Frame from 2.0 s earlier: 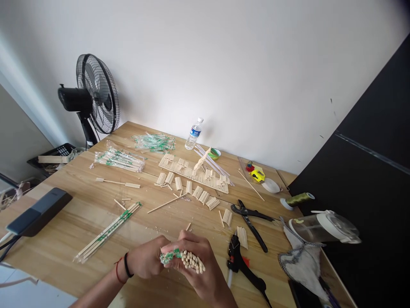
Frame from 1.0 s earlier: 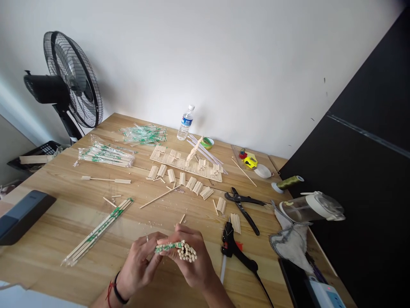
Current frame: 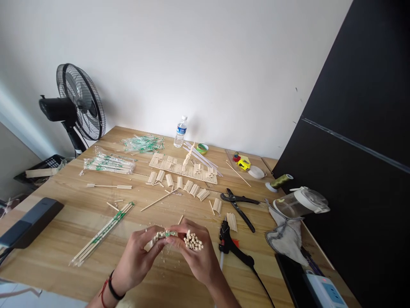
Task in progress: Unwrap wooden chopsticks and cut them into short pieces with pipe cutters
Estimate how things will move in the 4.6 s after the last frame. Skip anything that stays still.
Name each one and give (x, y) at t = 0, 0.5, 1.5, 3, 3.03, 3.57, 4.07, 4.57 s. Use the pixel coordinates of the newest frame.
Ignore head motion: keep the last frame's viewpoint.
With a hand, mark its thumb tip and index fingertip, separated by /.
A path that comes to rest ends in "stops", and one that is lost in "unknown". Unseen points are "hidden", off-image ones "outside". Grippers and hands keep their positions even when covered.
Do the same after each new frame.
bundle of bare wooden chopsticks: (193, 242) (189, 240) (185, 238) (185, 225) (188, 223) (205, 223) (215, 224) (216, 226)
bunch of green-printed chopstick sleeves: (163, 236) (162, 235) (165, 236) (168, 223) (169, 221) (182, 240) (191, 234) (187, 243)
left hand: (167, 240)/(171, 241) (170, 238)/(173, 241) (170, 245)/(180, 243) (172, 229)/(171, 238) (173, 229)/(171, 239) (184, 250)/(187, 263) (183, 250)/(191, 261) (180, 255)/(182, 269)
right hand: (166, 238)/(164, 232) (169, 234)/(170, 237) (162, 237)/(162, 238) (163, 223)/(169, 231) (165, 222)/(169, 228) (188, 209)/(182, 222) (207, 198)/(202, 208) (211, 199)/(206, 209)

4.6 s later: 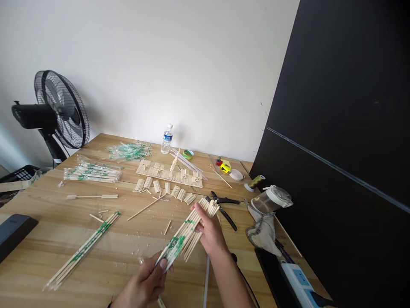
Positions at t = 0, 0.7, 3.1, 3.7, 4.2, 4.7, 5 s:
bundle of bare wooden chopsticks: (201, 227) (218, 217) (197, 237) (197, 238) (196, 236) (175, 229) (166, 239)
bunch of green-printed chopstick sleeves: (174, 247) (166, 254) hidden hidden hidden hidden hidden
bunch of green-printed chopstick sleeves: (84, 250) (84, 250) (84, 250) (92, 240) (96, 231) (148, 238) (141, 239)
left hand: (166, 260)/(170, 274) (153, 264)/(163, 274) (159, 295)/(164, 294) (90, 245)/(88, 245) (90, 242)/(95, 236) (155, 244)/(158, 257) (153, 245)/(144, 261)
right hand: (195, 202)/(191, 212) (225, 194)/(225, 204) (188, 223)/(192, 241) (187, 225)/(191, 241) (187, 224)/(192, 241) (151, 227)/(154, 238) (145, 237)/(142, 239)

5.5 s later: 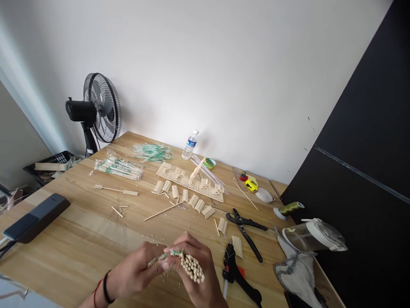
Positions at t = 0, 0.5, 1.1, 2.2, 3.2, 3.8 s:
bundle of bare wooden chopsticks: (192, 269) (188, 284) (183, 267) (213, 251) (215, 257) (211, 253)
bunch of green-printed chopstick sleeves: (168, 255) (169, 266) (168, 255) (182, 259) (182, 269) (177, 262)
left hand: (172, 263)/(171, 272) (169, 267)/(165, 282) (173, 262)/(173, 278) (175, 271)/(177, 286) (173, 286)/(177, 297) unknown
right hand: (167, 256)/(164, 259) (165, 269)/(161, 266) (165, 258)/(161, 253) (203, 224)/(206, 235) (212, 228)/(207, 233) (203, 229)/(200, 234)

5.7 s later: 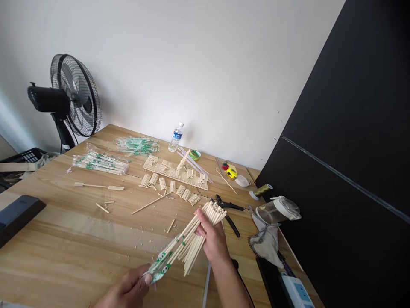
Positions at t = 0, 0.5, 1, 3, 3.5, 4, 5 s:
bundle of bare wooden chopsticks: (202, 234) (210, 223) (211, 230) hidden hidden (204, 231) hidden
bunch of green-printed chopstick sleeves: (163, 262) (152, 260) (130, 221) hidden hidden (141, 145) hidden
left hand: (149, 273)/(153, 292) (144, 268)/(146, 289) (118, 235)/(124, 248) unknown
right hand: (199, 209)/(199, 217) (217, 202)/(217, 209) (208, 212)/(208, 225) unknown

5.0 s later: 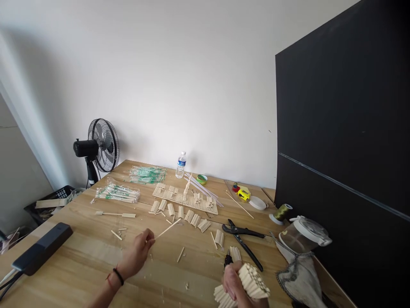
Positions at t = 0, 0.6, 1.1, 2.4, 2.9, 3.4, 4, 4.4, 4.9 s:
bundle of bare wooden chopsticks: hidden (191, 258) (172, 270) (172, 278) (183, 271) (188, 293) (178, 268) (176, 271) (173, 277)
single bare wooden chopstick: (167, 230) (172, 284) hidden hidden hidden hidden hidden hidden hidden
left hand: (153, 239)/(153, 247) (176, 293)/(174, 255) (175, 287)/(174, 281) (179, 295)/(175, 286) (186, 300)/(188, 284) outside (181, 293)/(177, 302) (179, 299)/outside (173, 306)/outside

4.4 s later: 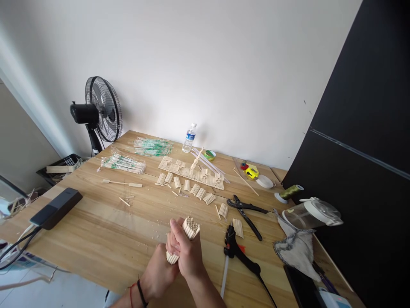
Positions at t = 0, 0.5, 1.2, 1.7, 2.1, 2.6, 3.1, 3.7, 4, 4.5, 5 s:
bundle of bare wooden chopsticks: (183, 239) (181, 243) (145, 226) (109, 204) (149, 217) (123, 205) (159, 210) (111, 217) (142, 213) (130, 205) (120, 199)
short cut chopstick piece: (124, 202) (124, 202) (124, 202) (124, 202) (131, 212) (163, 213) stops
left hand: (185, 259)/(186, 266) (180, 264)/(177, 269) (136, 233)/(137, 236) (112, 208)/(100, 214) (147, 222)/(140, 222) (123, 211)/(115, 212) (157, 217)/(151, 214) (114, 225)/(101, 231) (143, 222)/(134, 222) (129, 212)/(124, 209) (119, 203)/(116, 200)
right hand: (172, 220)/(179, 241) (169, 230)/(178, 246) (152, 236)/(153, 220) (155, 237)/(148, 243) (156, 236)/(149, 243) (157, 236)/(150, 242) (163, 239)/(155, 244) (157, 241)/(148, 248) (170, 241)/(162, 247) stops

